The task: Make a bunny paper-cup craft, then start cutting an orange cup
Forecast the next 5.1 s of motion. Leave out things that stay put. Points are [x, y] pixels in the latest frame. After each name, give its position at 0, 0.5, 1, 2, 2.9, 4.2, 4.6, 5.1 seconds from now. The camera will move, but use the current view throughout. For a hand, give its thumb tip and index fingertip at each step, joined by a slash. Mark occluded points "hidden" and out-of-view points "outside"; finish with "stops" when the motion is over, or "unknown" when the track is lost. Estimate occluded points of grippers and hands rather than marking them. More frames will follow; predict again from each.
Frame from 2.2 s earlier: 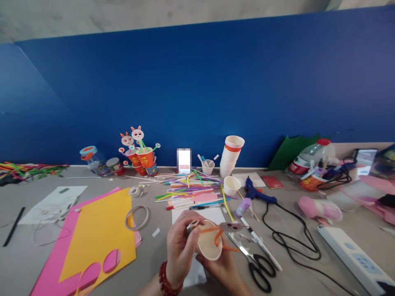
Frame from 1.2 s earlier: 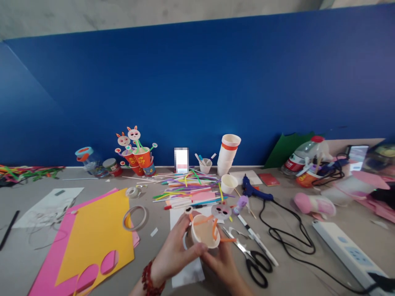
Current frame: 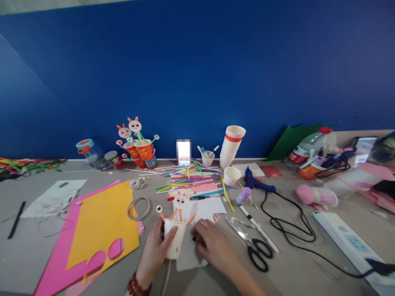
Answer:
white paper cup with bunny puppet: [173, 237] [175, 233] [176, 225] stops
small round paper paw with black dot: [193, 238] [194, 239] [202, 231] [195, 229] [189, 225] [197, 234] [195, 231] [176, 224]
left hand: [174, 225]/[172, 220] [171, 223]/[167, 219] [194, 241]/[194, 225] [194, 235]/[197, 225] [187, 230]/[190, 220] [194, 238]/[199, 229] [193, 235]/[196, 228] [174, 227]/[175, 219]
right hand: [203, 242]/[194, 237] [204, 241]/[196, 236] [207, 233]/[207, 226] [212, 231]/[212, 232] [222, 230]/[220, 232] [204, 235]/[203, 241] [213, 235]/[213, 243] [220, 233]/[219, 238]

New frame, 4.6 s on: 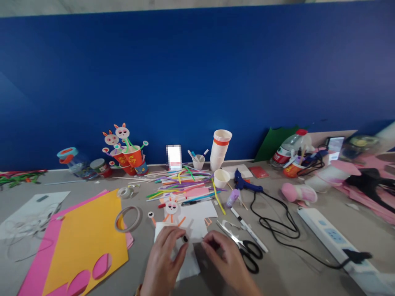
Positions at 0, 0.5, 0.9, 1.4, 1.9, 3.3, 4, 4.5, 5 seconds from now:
small round paper paw with black dot: [185, 238] [166, 232] [153, 232] [160, 230] [162, 235] [197, 247] [200, 251] [200, 249] [203, 254]
left hand: [184, 243]/[187, 235] [164, 236]/[165, 228] [154, 235]/[153, 230] [160, 233]/[160, 228] [161, 238]/[162, 231] [194, 252]/[200, 245] [198, 256]/[201, 245] [197, 253]/[198, 251] [197, 251]/[198, 258]
right hand: [204, 240]/[205, 249] [211, 237]/[211, 242] [209, 239]/[208, 241] [208, 234]/[208, 239] [208, 234]/[207, 238] [204, 248]/[206, 255] [207, 251]/[209, 257] [208, 249]/[209, 257] [208, 253]/[208, 262]

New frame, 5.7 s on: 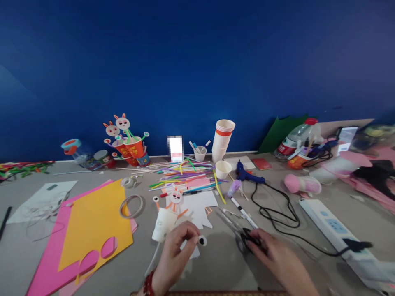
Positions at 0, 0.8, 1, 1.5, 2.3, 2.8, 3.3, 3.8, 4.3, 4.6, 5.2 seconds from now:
black-handled scissors: [241, 232] [225, 262] [224, 266] [223, 265] [224, 264] [223, 262] [224, 264] [227, 257] [225, 242] stops
left hand: [197, 235]/[196, 245] [200, 241]/[198, 247] [198, 240]/[197, 245] [195, 240]/[196, 246] [197, 238]/[198, 245] [197, 238]/[198, 245] [197, 237]/[198, 243] [195, 237]/[196, 243] [194, 240]/[198, 246] [202, 248]/[206, 254] [203, 250]/[209, 254]
right hand: [248, 241]/[249, 240] [230, 275]/[232, 276] [231, 280]/[232, 276] [232, 279]/[232, 276] [231, 277]/[229, 278] [235, 278]/[230, 278] [234, 279]/[232, 275] [226, 266]/[237, 267] [236, 255]/[232, 239] stops

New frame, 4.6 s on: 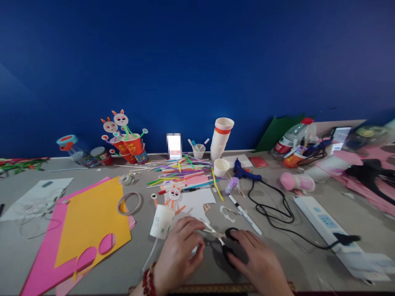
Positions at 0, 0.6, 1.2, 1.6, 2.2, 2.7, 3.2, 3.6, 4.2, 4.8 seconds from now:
small round paper paw with black dot: hidden hidden hidden hidden [198, 233] [198, 243] [202, 238] [202, 238] [195, 233] [196, 237]
black-handled scissors: [222, 238] [222, 239] [221, 238] [221, 235] [231, 230] stops
left hand: [200, 243]/[205, 248] [201, 245]/[207, 249] [200, 246]/[206, 249] [199, 248]/[205, 251] [193, 229]/[192, 237] [197, 236]/[194, 242] [194, 236]/[193, 239] [194, 239]/[194, 243] [188, 233]/[190, 238] [190, 237]/[196, 241]
right hand: [233, 247]/[230, 235] [233, 247]/[230, 235] [233, 247]/[230, 234] [235, 245]/[231, 232] [238, 237]/[238, 232] [208, 238]/[204, 243] [206, 238]/[210, 238] [206, 238]/[210, 238] [203, 236]/[198, 237] [201, 237]/[196, 240]

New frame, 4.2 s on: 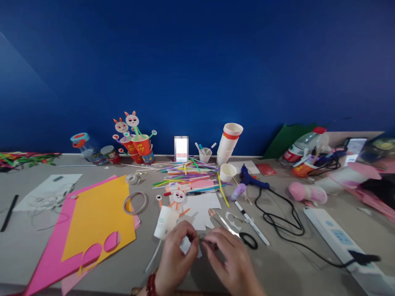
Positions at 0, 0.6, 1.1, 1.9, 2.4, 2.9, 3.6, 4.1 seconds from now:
left hand: [194, 238]/[196, 243] [196, 242]/[202, 246] [197, 242]/[202, 246] [197, 241]/[201, 247] [199, 242]/[203, 249] [198, 241]/[202, 248] [196, 238]/[201, 245] [198, 240]/[204, 245]

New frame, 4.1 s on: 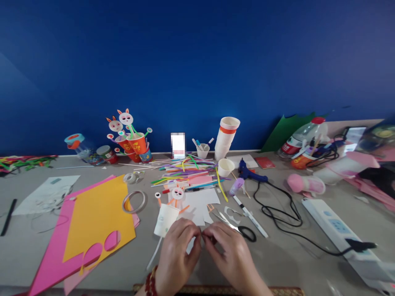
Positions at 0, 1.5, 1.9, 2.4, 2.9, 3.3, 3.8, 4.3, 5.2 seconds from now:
white paper cup with bunny puppet: [166, 220] [166, 220] [166, 220] [166, 220] [166, 220] [166, 220] [166, 220] [166, 220] [174, 221]
small round paper paw with black dot: [202, 233] [202, 233] [202, 233] [196, 232] [198, 235] [201, 241] [200, 233] [201, 226] [209, 213]
left hand: [197, 235]/[202, 241] [196, 237]/[201, 242] [196, 238]/[200, 242] [190, 231]/[189, 239] [195, 236]/[197, 238] [198, 240]/[202, 244] [199, 234]/[196, 240] [180, 228]/[180, 230] [176, 225]/[169, 205]
right hand: [208, 235]/[204, 241] [208, 234]/[206, 241] [208, 234]/[206, 242] [224, 219]/[227, 228] [208, 232]/[205, 232] [209, 237]/[207, 240] [205, 232]/[206, 233] [205, 224]/[208, 227] [214, 210]/[217, 217]

